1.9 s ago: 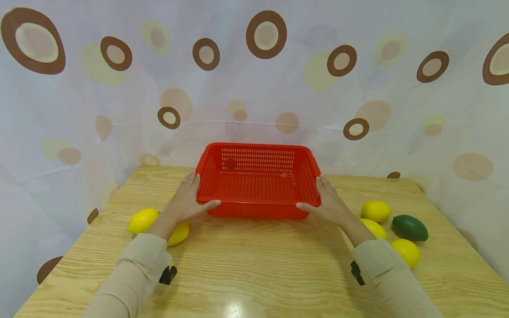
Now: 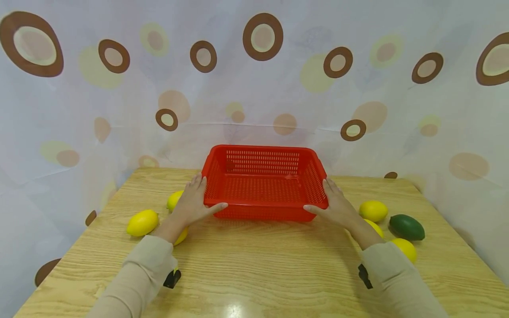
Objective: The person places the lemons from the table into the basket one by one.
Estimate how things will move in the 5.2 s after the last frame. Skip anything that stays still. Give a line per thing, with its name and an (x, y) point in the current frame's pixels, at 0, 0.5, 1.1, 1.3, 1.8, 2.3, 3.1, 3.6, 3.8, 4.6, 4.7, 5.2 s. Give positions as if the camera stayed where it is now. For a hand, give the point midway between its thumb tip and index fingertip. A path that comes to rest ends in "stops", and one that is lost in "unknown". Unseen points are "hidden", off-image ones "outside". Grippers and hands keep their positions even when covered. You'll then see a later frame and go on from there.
red plastic basket: hidden hidden hidden hidden (266, 183) (269, 184) (273, 184) stops

